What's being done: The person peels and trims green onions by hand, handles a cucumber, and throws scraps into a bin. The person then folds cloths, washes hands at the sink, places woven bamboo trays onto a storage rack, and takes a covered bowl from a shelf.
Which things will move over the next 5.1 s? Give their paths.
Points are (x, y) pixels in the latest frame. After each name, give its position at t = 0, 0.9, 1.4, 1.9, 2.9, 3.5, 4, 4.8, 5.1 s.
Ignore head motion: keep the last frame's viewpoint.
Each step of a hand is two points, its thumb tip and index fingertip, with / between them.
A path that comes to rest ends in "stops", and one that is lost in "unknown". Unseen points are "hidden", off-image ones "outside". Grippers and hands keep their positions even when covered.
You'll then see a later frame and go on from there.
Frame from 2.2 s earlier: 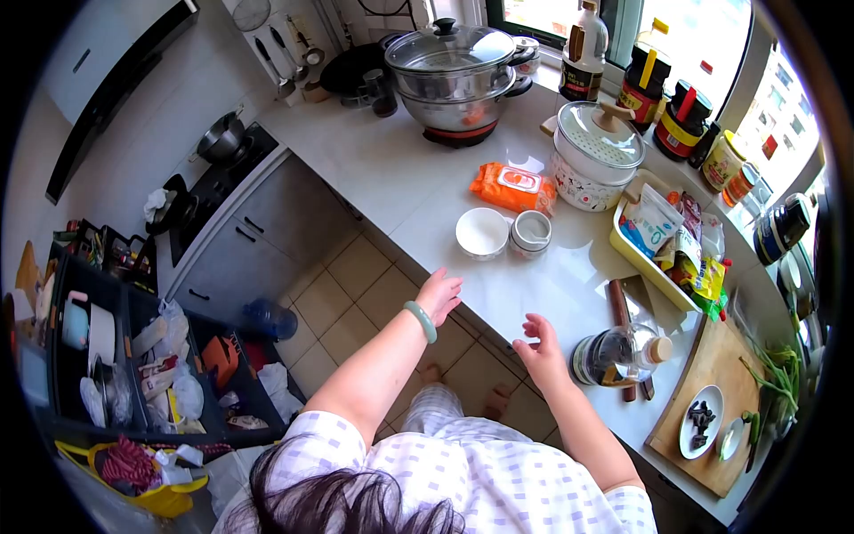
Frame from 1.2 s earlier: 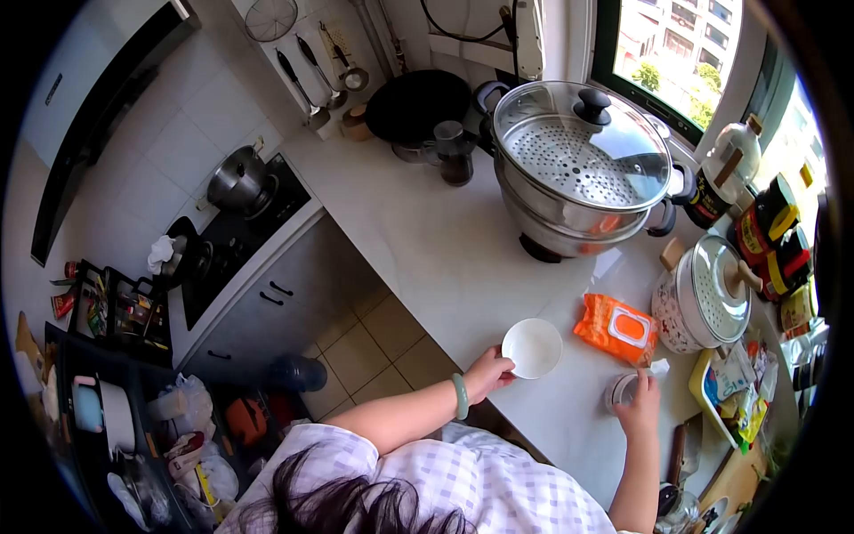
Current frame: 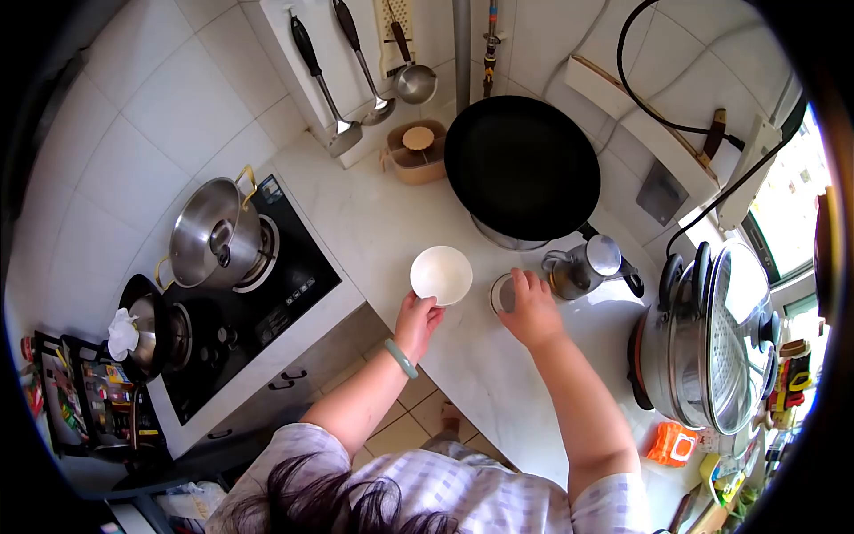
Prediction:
white bowl: (440, 275) (451, 254) stops
small white ceramic jar: (508, 294) (512, 274) stops
clear bottle with green-white label and tan handle: outside outside outside outside outside (682, 509) (693, 509) stops
left hand: (433, 297)/(433, 288) (436, 285)/(432, 283) (579, 415)/(586, 409) (618, 479)/(629, 464) (606, 503)/(609, 491) (671, 454)/(670, 448) (644, 328)/(637, 305) (670, 304)/(677, 301) (666, 321)/(675, 314)
right hand: (508, 313)/(517, 271) (564, 416)/(567, 404) (628, 510)/(639, 498) outside outside (681, 517)/(680, 514) outside (741, 392)/(739, 383) (734, 402)/(733, 394)

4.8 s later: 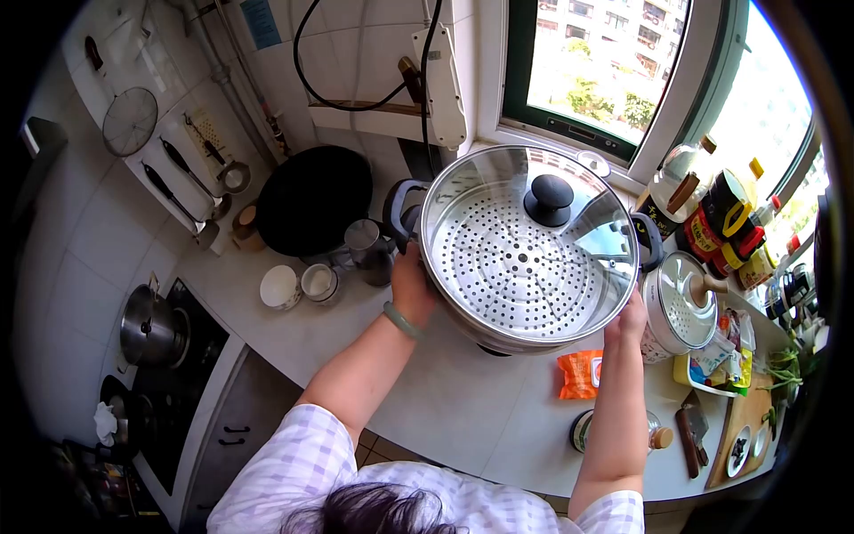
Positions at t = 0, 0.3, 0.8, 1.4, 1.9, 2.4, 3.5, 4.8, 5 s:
clear bottle with green-white label and tan handle: (590, 431) (590, 431) (590, 431) (590, 431) (622, 422) (654, 239) (628, 162) (548, 138) (548, 138)
large steel steamer pot with glass lid: (526, 250) (508, 258) (479, 268) stops
left hand: (413, 241)/(426, 235) (403, 255)/(424, 246) (390, 258)/(417, 244) (459, 410)/(458, 390) (484, 413)/(486, 389) (484, 414)/(485, 393) (475, 417)/(477, 398) (484, 414)/(490, 393) (481, 416)/(486, 395)
right hand: (631, 279)/(620, 272) (623, 293)/(615, 287) (602, 312)/(593, 301) (665, 457)/(673, 443) (636, 437)/(640, 434) (668, 240)/(667, 238) (655, 146)/(650, 144) (648, 139)/(646, 124) (681, 313)/(679, 307)

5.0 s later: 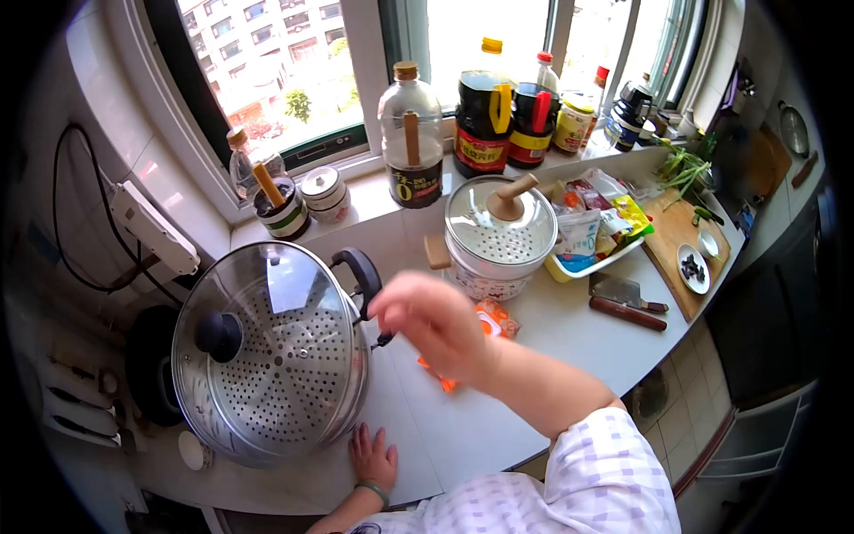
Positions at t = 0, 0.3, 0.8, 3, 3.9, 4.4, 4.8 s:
orange pack of wet wipes: (491, 327) (491, 327) (478, 340) hidden hidden hidden hidden
dark wooden rolling pin: (627, 314) (627, 314) (627, 314) outside hidden hidden hidden
dark steel cleaver with wooden handle: (619, 291) (619, 291) (619, 291) outside hidden hidden hidden
left hand: (393, 450)/(382, 433) (389, 447)/(374, 430) (465, 379)/(456, 353) outside unknown
right hand: (384, 317)/(380, 312) (488, 456)/(470, 448) (557, 453)/(552, 442) outside unknown

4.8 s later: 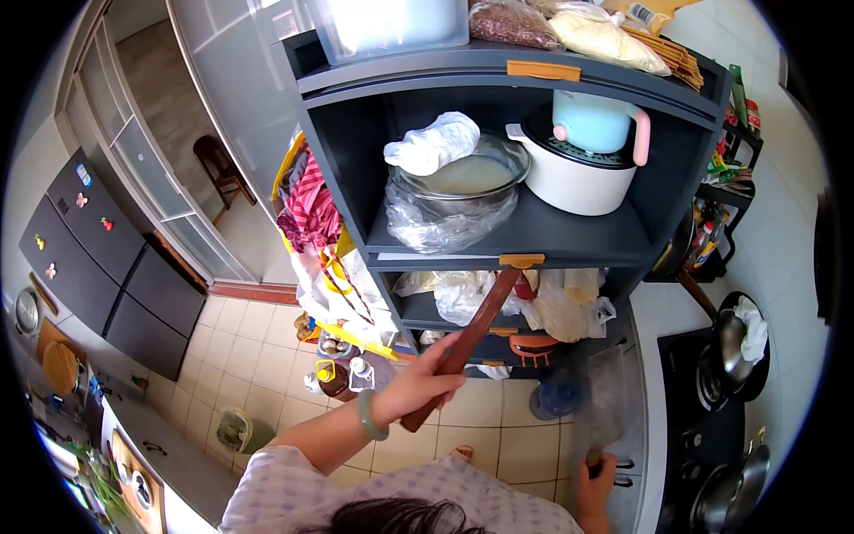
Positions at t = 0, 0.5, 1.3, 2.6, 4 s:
dark wooden rolling pin: (462, 347) (534, 241) (524, 197) hidden hidden
dark steel cleaver with wooden handle: (604, 398) (611, 409) (623, 401) hidden hidden
left hand: (465, 378)/(466, 332) (546, 245)/(526, 219) (537, 245)/(542, 223) unknown
right hand: (582, 466)/(598, 458) (588, 468)/(603, 464) (601, 472)/(613, 460) unknown

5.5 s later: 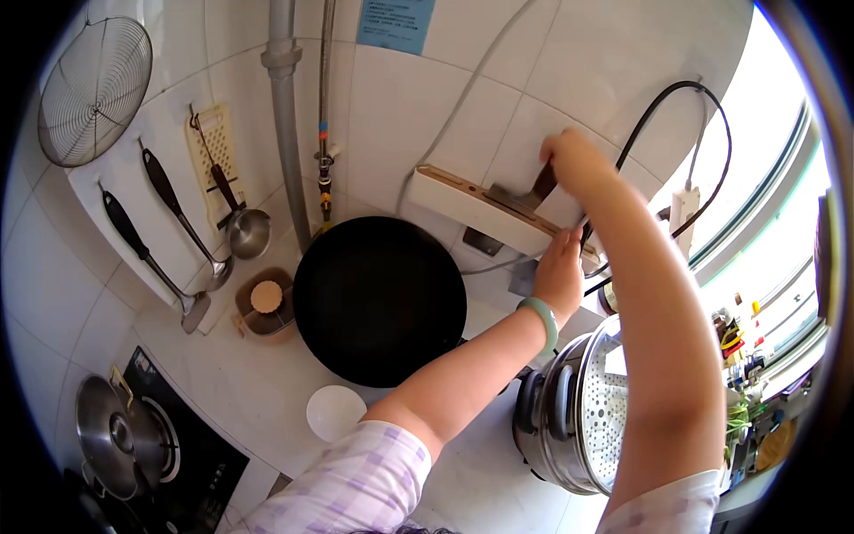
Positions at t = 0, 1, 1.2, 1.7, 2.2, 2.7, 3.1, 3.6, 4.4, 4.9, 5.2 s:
dark steel cleaver with wooden handle: (511, 207) (543, 236) (543, 236) (543, 236) hidden hidden hidden hidden hidden hidden hidden
looped black power cord: (660, 180) (624, 152) (624, 152) (624, 152) (624, 152) (624, 152) (624, 152) (624, 152) (624, 152) hidden hidden
left hand: (578, 254)/(580, 230) (588, 352)/(563, 297) (643, 500)/(663, 468) outside/(615, 527) (614, 526)/(618, 518) (648, 513)/(649, 508) (666, 502)/(668, 496) (679, 438)/(676, 435) (638, 453)/(638, 444) (615, 466)/(605, 453) (624, 472)/(617, 460)
right hand: (561, 160)/(552, 154) outside outside outside outside (678, 510)/(677, 507) (690, 496)/(688, 495) (701, 445)/(694, 446) (690, 467)/(685, 467) (671, 494)/(665, 495) (664, 503)/(659, 503)

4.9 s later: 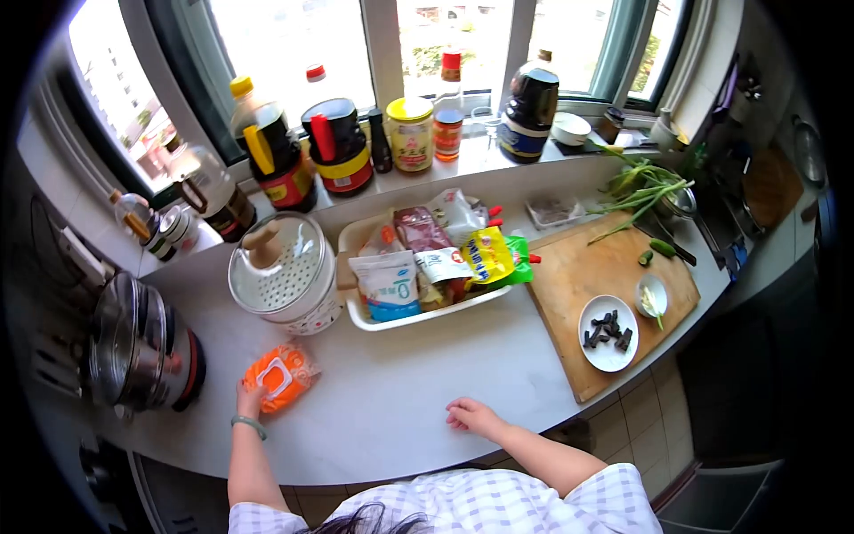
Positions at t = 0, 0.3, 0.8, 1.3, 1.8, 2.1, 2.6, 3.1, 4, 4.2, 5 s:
orange pack of wet wipes: (282, 375) (301, 382) (434, 343) stops
left hand: (264, 388)/(250, 375) (281, 395)/(272, 380) (406, 353)/(389, 333) (440, 396)/(426, 370) (549, 443)/(554, 431) (567, 420)/(577, 416) (626, 374)/(641, 372) (729, 287)/(733, 281) (709, 287)/(708, 282) (711, 277)/(710, 273) (693, 209)/(692, 205)
right hand: (452, 408)/(447, 409) (461, 423)/(458, 421) (469, 429)/(468, 424) (522, 443)/(516, 438) (575, 460)/(568, 455) (602, 446)/(597, 440) (676, 381)/(678, 384) (727, 316)/(723, 318) (684, 190)/(682, 178) (683, 191)/(684, 188) (670, 179)/(667, 173)

